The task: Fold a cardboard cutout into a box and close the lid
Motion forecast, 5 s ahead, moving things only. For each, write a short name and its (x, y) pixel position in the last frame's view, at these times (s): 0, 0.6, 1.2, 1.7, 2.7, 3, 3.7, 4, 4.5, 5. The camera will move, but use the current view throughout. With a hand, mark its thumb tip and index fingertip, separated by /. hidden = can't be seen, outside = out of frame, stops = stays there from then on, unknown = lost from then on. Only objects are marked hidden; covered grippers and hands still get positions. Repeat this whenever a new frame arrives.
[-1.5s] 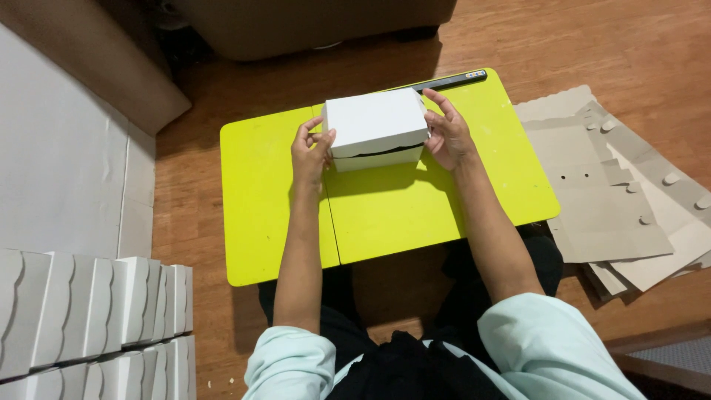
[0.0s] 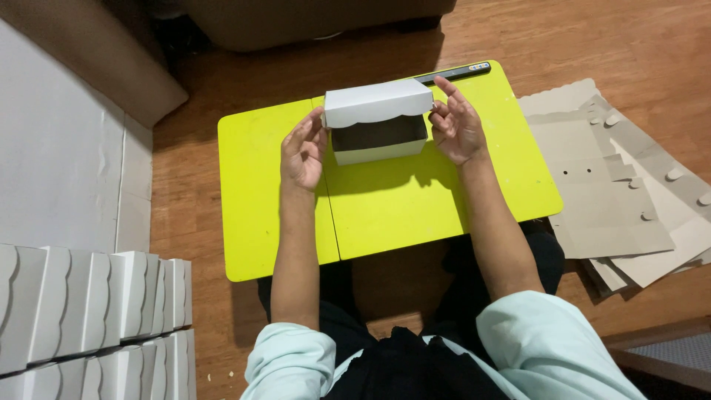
left hand: (308, 122)/(314, 109) (318, 131)/(321, 120) (335, 121)/(323, 116) (334, 125)/(323, 117) (337, 138)/(324, 132) stops
right hand: (450, 98)/(438, 80) (433, 103)/(429, 103) (426, 103)/(427, 99) (426, 114)/(427, 99) (421, 127)/(430, 116) (420, 130)/(427, 117) (421, 131)/(432, 116) (422, 132)/(431, 116) (423, 131)/(431, 116) (424, 126)/(432, 110)

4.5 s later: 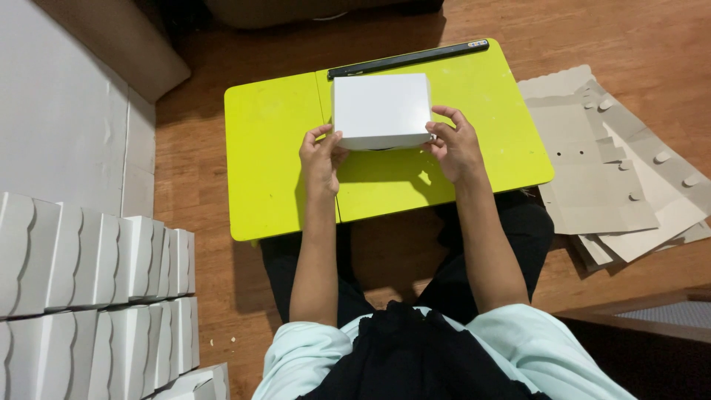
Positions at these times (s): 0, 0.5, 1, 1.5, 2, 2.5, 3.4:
white cardboard box: (381, 111) (381, 118) (382, 117) (382, 116) (384, 115) (384, 111) (392, 95)
left hand: (341, 133)/(330, 128) (338, 131)/(328, 125) (338, 129)/(327, 124) (338, 133)/(328, 127) (338, 131)/(329, 126) (339, 125)/(330, 124) (369, 79)/(345, 55)
right hand: (426, 123)/(435, 108) (427, 117)/(436, 102) (428, 119)/(435, 105) (426, 121)/(436, 106) (429, 121)/(441, 104) (431, 114)/(440, 103) (415, 84)/(430, 59)

